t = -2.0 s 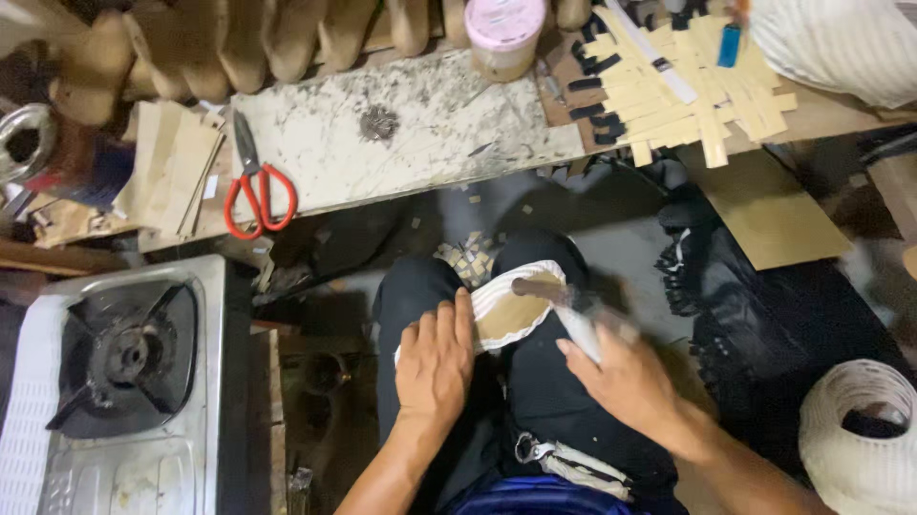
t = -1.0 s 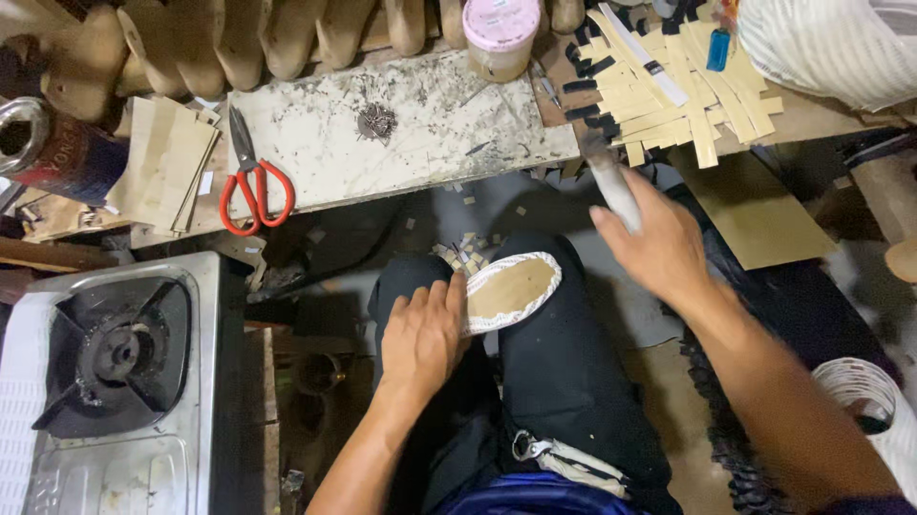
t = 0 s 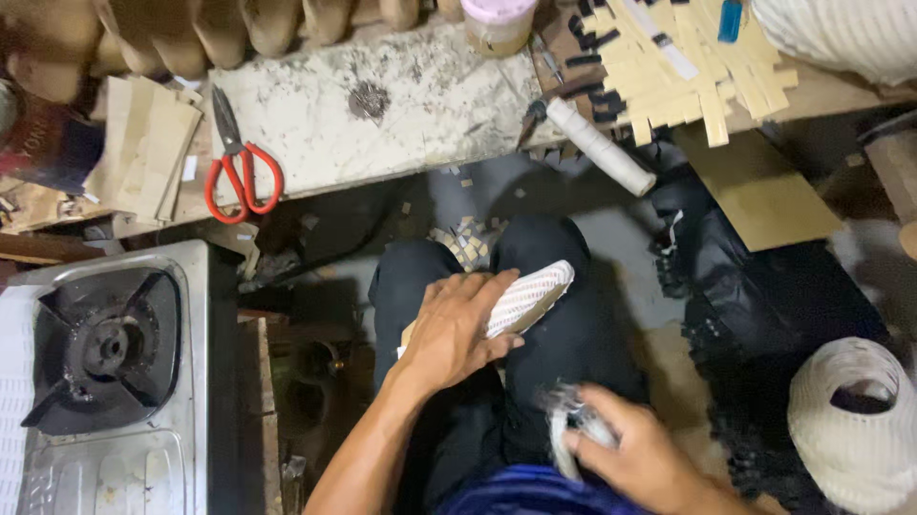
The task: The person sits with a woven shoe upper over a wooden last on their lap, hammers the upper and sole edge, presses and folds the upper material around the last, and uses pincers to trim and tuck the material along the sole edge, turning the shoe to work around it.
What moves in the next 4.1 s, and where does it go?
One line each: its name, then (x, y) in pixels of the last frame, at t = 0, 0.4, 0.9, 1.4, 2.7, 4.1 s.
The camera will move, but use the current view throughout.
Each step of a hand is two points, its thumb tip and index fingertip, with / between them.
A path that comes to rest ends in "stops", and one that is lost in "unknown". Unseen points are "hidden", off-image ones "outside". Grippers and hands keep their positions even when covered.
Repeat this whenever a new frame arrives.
wooden last covered with white woven upper: (490, 313) (500, 342) (486, 334) (403, 346) (354, 317) (334, 262)
pincers with white wrapped handles: (573, 425) (577, 399) (557, 383) (540, 308) (472, 382) (453, 303)
left hand: (514, 344)/(513, 270) (517, 379)/(540, 308) (500, 374)/(514, 297) (427, 361)/(402, 284) (261, 303)/(319, 257) (240, 250)/(307, 210)
right hand: (576, 438)/(577, 390) (579, 407)/(554, 391) (543, 390)/(528, 374) (540, 328)/(544, 322) (474, 398)/(465, 390) (453, 323)/(445, 317)

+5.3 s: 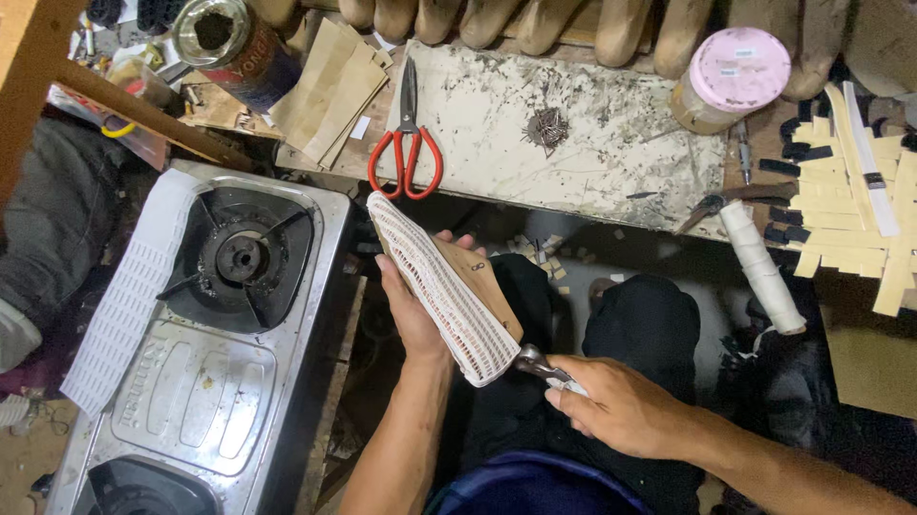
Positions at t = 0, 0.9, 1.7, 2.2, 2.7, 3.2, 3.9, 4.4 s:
wooden last covered with white woven upper: (451, 292) (428, 279) (589, 369) (611, 419) (657, 424) (669, 427) stops
pincers with white wrapped handles: (555, 376) (604, 126) (665, 173) stops
white strap with buckle: hidden hidden hidden hidden hidden (872, 241) (640, 390) (617, 437)
left hand: (374, 260)/(434, 232) (378, 253)/(416, 223) (612, 405)/(634, 349) (585, 457)/(609, 386) (655, 501)/(626, 386) (645, 424)/(634, 357) (618, 357)/(650, 350) (581, 407)/(591, 418)
right hand: (551, 396)/(538, 376) (618, 148)/(617, 132) (696, 233)/(709, 202) (876, 223)/(900, 214) (889, 199)/(901, 198) (881, 298)/(885, 285) (720, 432)/(709, 411) (709, 491)/(688, 488)

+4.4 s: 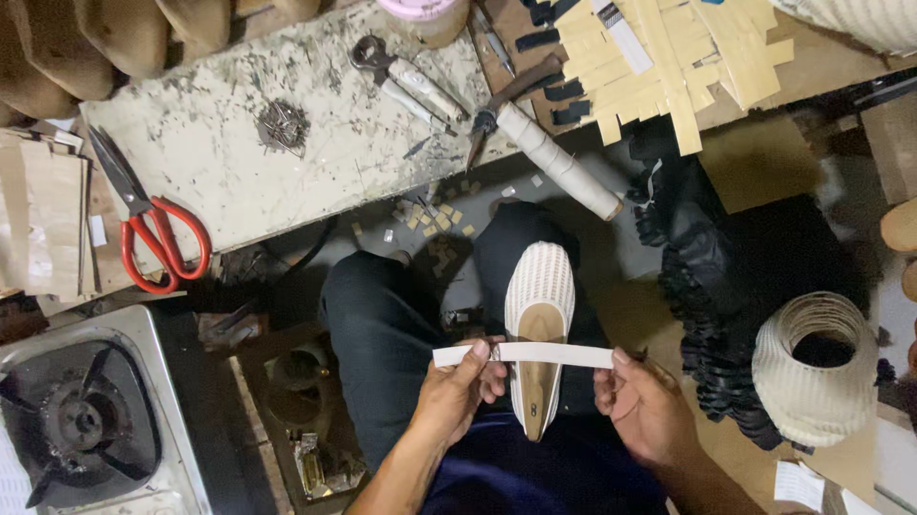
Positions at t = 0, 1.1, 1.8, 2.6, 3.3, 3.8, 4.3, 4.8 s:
wooden last covered with white woven upper: (539, 336) (516, 342) (466, 368) (445, 387) (495, 286) (534, 300) (539, 308) (439, 278)
white strap with buckle: (527, 352) (505, 360) (456, 401) (440, 446) (482, 321) (522, 327) (532, 339) (409, 290)
left hand: (481, 344)/(499, 346) (482, 345)/(494, 344) (449, 374)/(467, 365) (453, 372)/(472, 372) (463, 321)/(465, 330) (504, 332)/(501, 342) (501, 337)/(499, 311) (416, 328)/(388, 275)
right hand: (623, 355)/(606, 361) (547, 373)/(556, 374) (515, 400)/(506, 396) (499, 435)/(501, 418) (529, 348)/(534, 295) (575, 301)/(542, 276) (583, 320)/(544, 284) (460, 333)/(452, 304)

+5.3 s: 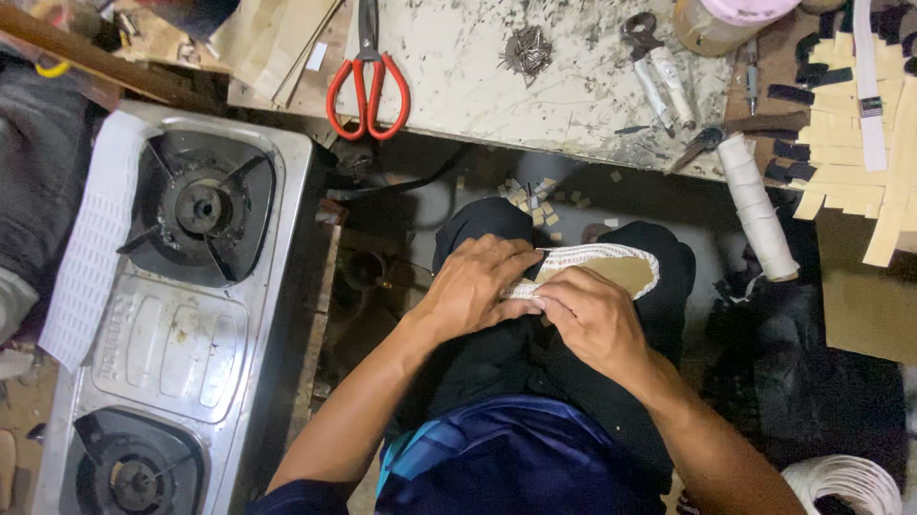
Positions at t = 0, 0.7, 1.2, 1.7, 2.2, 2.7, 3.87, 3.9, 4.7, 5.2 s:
wooden last covered with white woven upper: (570, 275) (569, 279) (581, 287) (582, 294) (576, 289) (576, 296) (576, 296) (576, 296) (581, 288) (585, 289)
hammer with white wrapped handle: (748, 189) (744, 164) (753, 393) (601, 381) (605, 329) (647, 305) (674, 331) (678, 333) (676, 254) (706, 281)
tan cardboard strip: hidden hidden hidden hidden hidden hidden (568, 355) (569, 354) (579, 281) (584, 285)
left hand: (533, 312)/(536, 255) (538, 309)/(540, 260) (540, 309)/(543, 261) (532, 310)/(546, 260) (542, 308)/(544, 253) (314, 58)/(294, 29) (497, 345)/(503, 329) (501, 346)/(509, 328) (523, 261)/(525, 236) (529, 271)/(524, 242)
right hand: (542, 298)/(541, 292) (694, 201)/(726, 178) (743, 397)/(713, 371) (568, 380)/(577, 341) (590, 340)/(599, 336) (627, 313)/(628, 310) (631, 341)/(653, 317) (635, 342)/(657, 318) (636, 266)/(662, 239) (674, 299)/(689, 289)

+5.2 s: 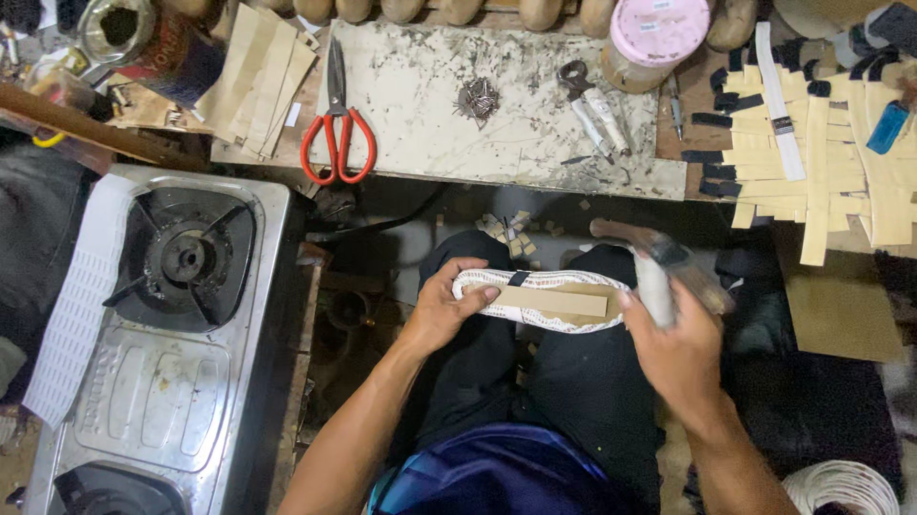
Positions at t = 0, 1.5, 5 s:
hammer with white wrapped handle: (655, 286) (538, 348) (632, 172)
left hand: (495, 290)/(490, 265) (460, 269)/(482, 272) (127, 0)/outside
right hand: (628, 305)/(642, 295) (522, 359)/(530, 338) (531, 257)/(551, 226)

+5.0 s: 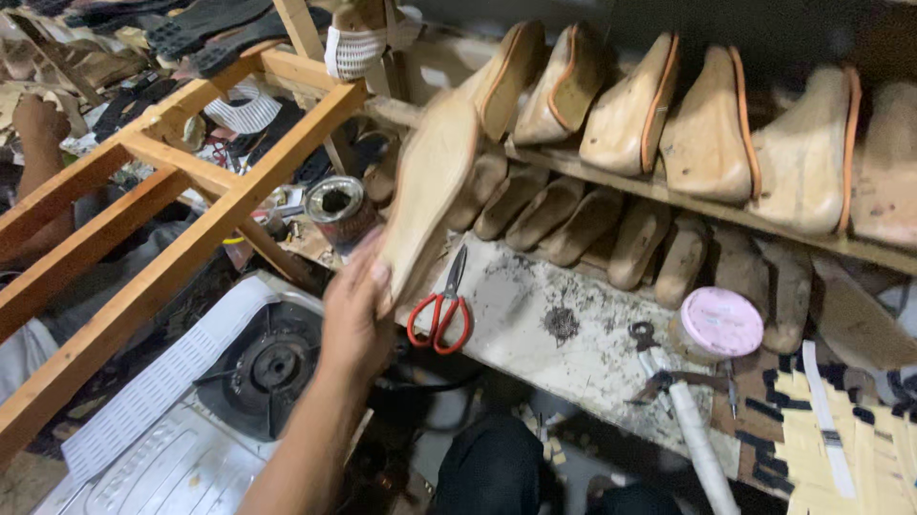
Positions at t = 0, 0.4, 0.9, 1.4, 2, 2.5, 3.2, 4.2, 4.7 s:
wooden last with orange-edged insole: (427, 193) outside outside outside outside outside outside outside outside
left hand: (387, 259)/(394, 224) outside (485, 514)/(486, 495) outside/(487, 497) outside/(488, 499) outside/(515, 493) outside (476, 502)/(469, 507) (477, 514)/outside
right hand: (569, 492)/(592, 466) outside outside outside outside outside outside outside outside

